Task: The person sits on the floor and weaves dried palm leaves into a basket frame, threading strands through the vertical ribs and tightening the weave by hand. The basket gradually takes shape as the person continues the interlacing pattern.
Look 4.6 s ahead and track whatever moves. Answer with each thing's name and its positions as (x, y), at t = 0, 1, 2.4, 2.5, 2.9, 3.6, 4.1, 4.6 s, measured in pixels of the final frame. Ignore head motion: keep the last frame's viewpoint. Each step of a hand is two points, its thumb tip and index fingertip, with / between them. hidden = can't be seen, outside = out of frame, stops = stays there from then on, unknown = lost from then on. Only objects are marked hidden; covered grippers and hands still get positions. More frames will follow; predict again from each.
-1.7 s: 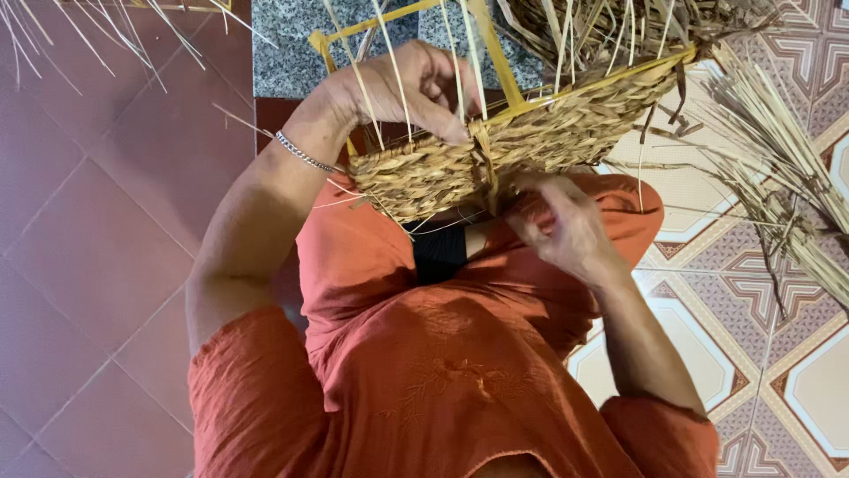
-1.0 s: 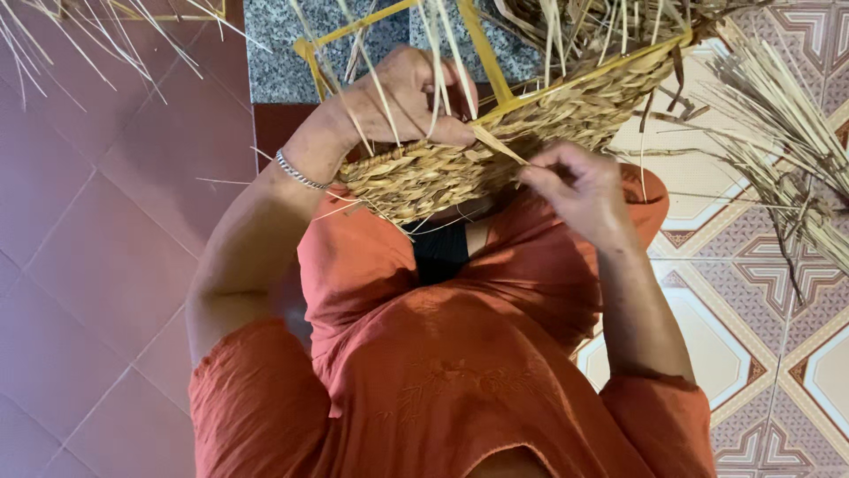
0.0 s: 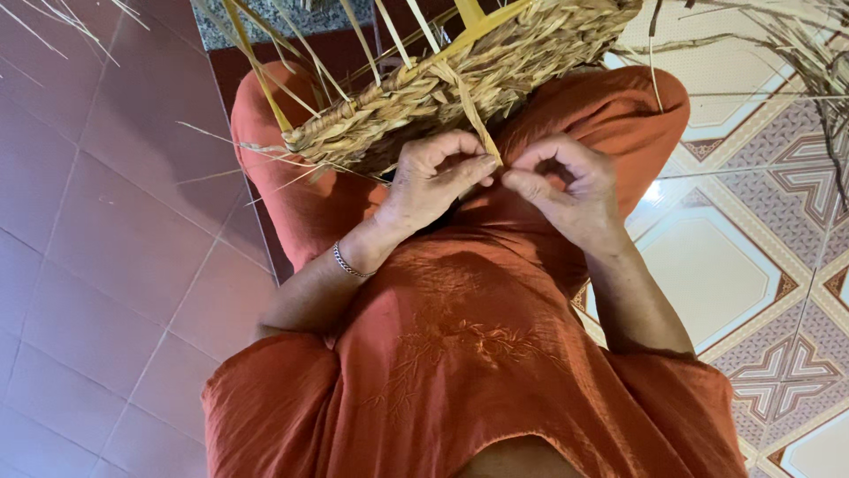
woven basket with yellow frame: (464, 64) (464, 64) (464, 64) (464, 64) (464, 64) (464, 64) (464, 64) (419, 3)
flat dried palm leaf strand: (478, 122) (487, 164) (412, 167) (406, 170) (430, 184) (478, 66) (466, 106) (442, 10)
left hand: (490, 166)/(490, 159) (476, 172)/(472, 170) (394, 199)/(407, 210) (385, 198)/(384, 217) (415, 212)/(435, 232) (146, 64)/(171, 57) (390, 22)/(396, 6) (425, 3)/outside
right hand: (507, 179)/(522, 172) (510, 163)/(508, 162) (574, 75)/(581, 81) (576, 75)/(587, 75) (519, 120)/(520, 106) (505, 116)/(507, 124) (481, 166)/(493, 159) (465, 41)/(467, 68)

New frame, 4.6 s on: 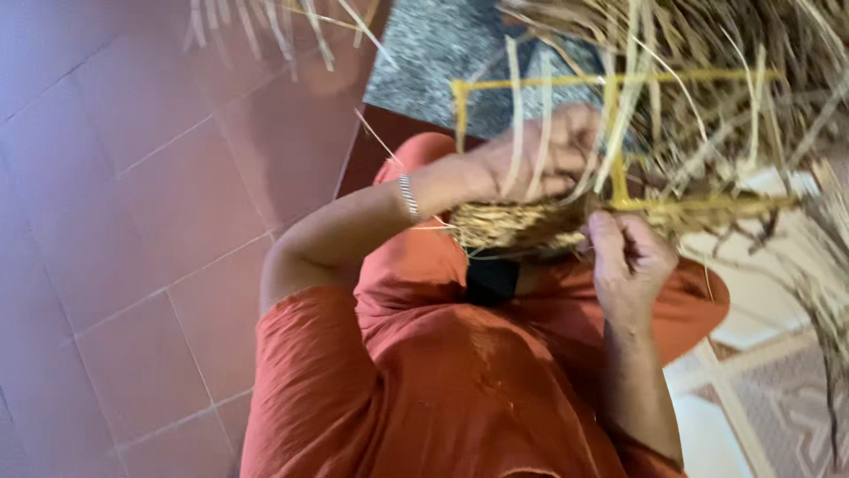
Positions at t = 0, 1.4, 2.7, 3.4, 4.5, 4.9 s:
woven basket with yellow frame: (604, 193) (628, 242) (620, 228) (612, 222) (618, 232) (616, 229)
flat dried palm leaf strand: (592, 193) (567, 226) (560, 218) (558, 222) (635, 233) (625, 238)
left hand: (581, 183)/(609, 143) (578, 207)/(584, 206) (582, 195)/(578, 192) (575, 206)/(570, 204) (515, 222)/(518, 193) (512, 220)/(510, 202)
right hand: (601, 217)/(592, 232) (586, 258)/(592, 236) (579, 227)/(597, 227) (583, 225)/(597, 232) (691, 258)/(708, 255) (693, 281)/(701, 271)

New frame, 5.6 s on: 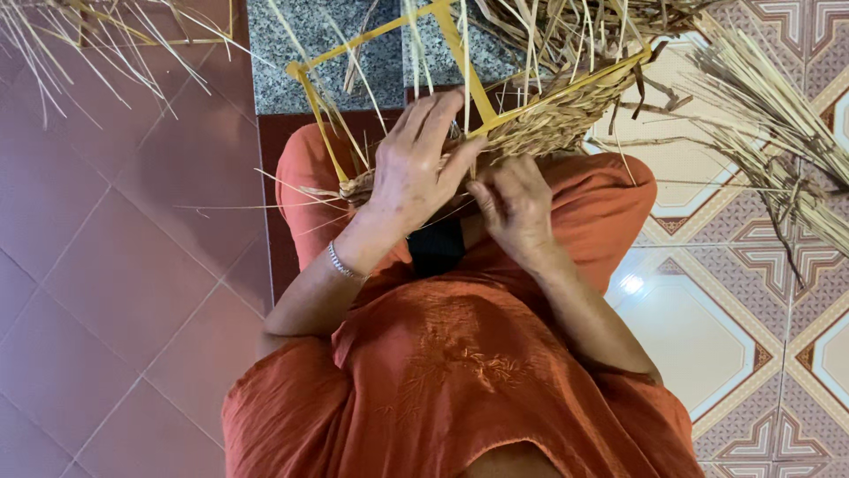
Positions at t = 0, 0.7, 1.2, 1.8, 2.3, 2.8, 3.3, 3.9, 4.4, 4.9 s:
flat dried palm leaf strand: (480, 166) (493, 156) (498, 136) (469, 130) (478, 134) (482, 130) (484, 128) (481, 122) (485, 147) (508, 160)
left hand: (470, 138)/(455, 100) (441, 93)/(466, 90) (489, 102)/(485, 102) (466, 122)/(477, 112) (466, 127)/(471, 117) (474, 123)/(474, 109) (474, 129)/(471, 111) (478, 124)/(475, 111) (462, 149)/(473, 94) (467, 151)/(465, 133)
right hand: (473, 183)/(488, 184) (530, 168)/(528, 179) (519, 105)/(508, 136) (483, 177)/(473, 149) (497, 169)/(487, 141) (490, 161)/(490, 145) (485, 145)/(496, 140) (482, 150)/(494, 146) (505, 186)/(509, 186) (540, 187)/(542, 163)

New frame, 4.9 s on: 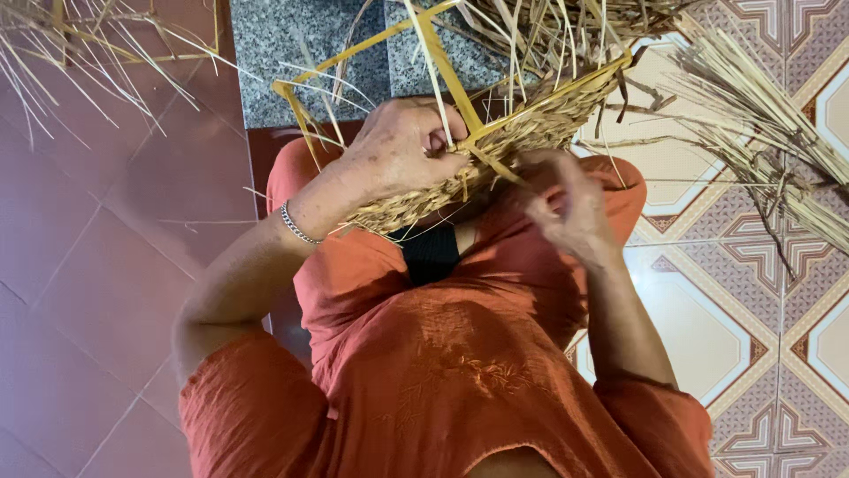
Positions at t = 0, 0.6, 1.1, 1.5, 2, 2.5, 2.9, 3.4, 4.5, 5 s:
flat dried palm leaf strand: (496, 165) (511, 157) (501, 161) (489, 130) (484, 122) (486, 117) (481, 119) (486, 114) (492, 149) (509, 164)
left hand: (455, 157)/(453, 139) (454, 155)/(460, 144) (475, 120)/(472, 105) (473, 117)/(482, 118) (482, 120)/(483, 112) (476, 121)/(476, 108) (477, 124)/(480, 113) (485, 126)/(491, 112) (462, 151)/(489, 103) (467, 155)/(468, 139)
right hand: (530, 190)/(530, 166) (552, 159)/(548, 147) (513, 179)/(516, 192) (510, 132)/(502, 147) (501, 171)/(494, 142) (501, 170)/(488, 138) (489, 153)/(497, 143) (484, 148)/(501, 142) (510, 178)/(517, 180) (546, 191)/(536, 189)

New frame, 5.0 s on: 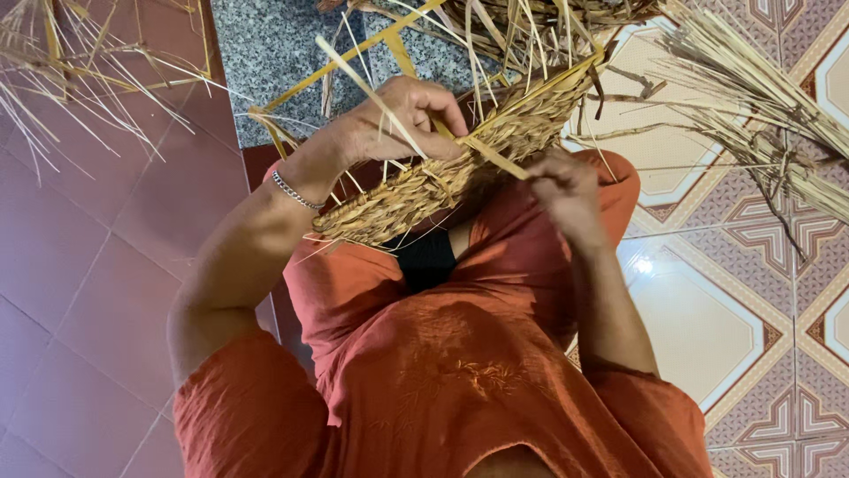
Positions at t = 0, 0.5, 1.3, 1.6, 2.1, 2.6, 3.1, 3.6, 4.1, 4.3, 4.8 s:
flat dried palm leaf strand: (499, 159) (476, 109) (463, 111) (458, 109) (456, 110) (456, 117) (457, 128) (462, 127) (473, 143) (496, 163) (469, 128)
left hand: (453, 154)/(454, 138) (468, 123)/(463, 118) (443, 75)/(455, 65) (446, 74)/(449, 69) (446, 84)/(462, 85) (457, 118)/(468, 98) (458, 127)/(469, 110) (457, 126)/(453, 123) (458, 137)/(461, 129) (459, 138)/(463, 131) (464, 139)/(468, 120)
right hand: (539, 184)/(529, 182) (511, 133)/(501, 114) (495, 159)/(480, 128) (493, 164)/(480, 129) (492, 163)/(478, 133) (492, 166)/(479, 131) (497, 166)/(480, 138) (477, 151)/(485, 138) (496, 162)/(502, 165) (524, 182)/(530, 186) (495, 132)/(494, 129)

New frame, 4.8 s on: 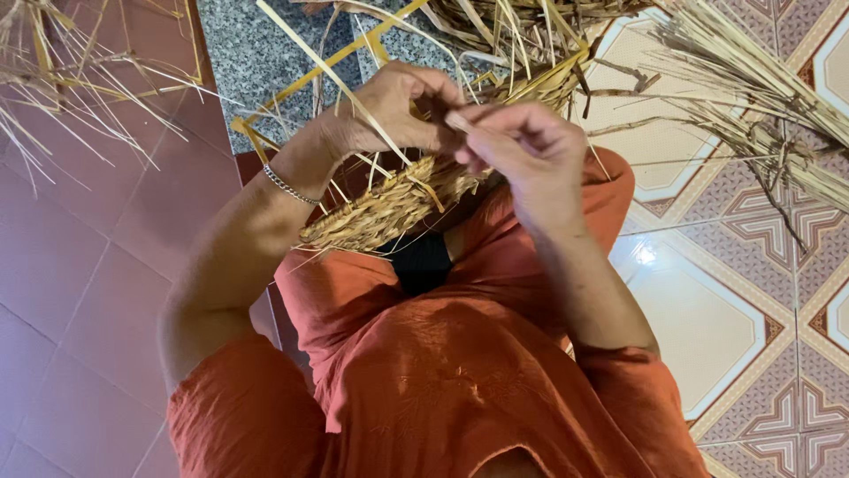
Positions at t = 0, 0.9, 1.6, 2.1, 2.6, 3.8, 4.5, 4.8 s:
flat dried palm leaf strand: (460, 130) (454, 116) (460, 129) (466, 133) (480, 140) (469, 120) stops
left hand: (456, 141)/(460, 120) (429, 84)/(442, 77) (459, 116)/(463, 114) (464, 129)/(464, 122) (482, 109)/(465, 120) (469, 105)/(463, 95) (459, 115)/(467, 114) (467, 121)/(471, 111)
right hand: (487, 134)/(486, 131) (492, 163)/(481, 128) (492, 162)/(483, 131) (478, 146)/(489, 132) (501, 151)/(506, 151) (512, 130)/(510, 125) (495, 154)/(488, 126) (488, 150)/(489, 131)

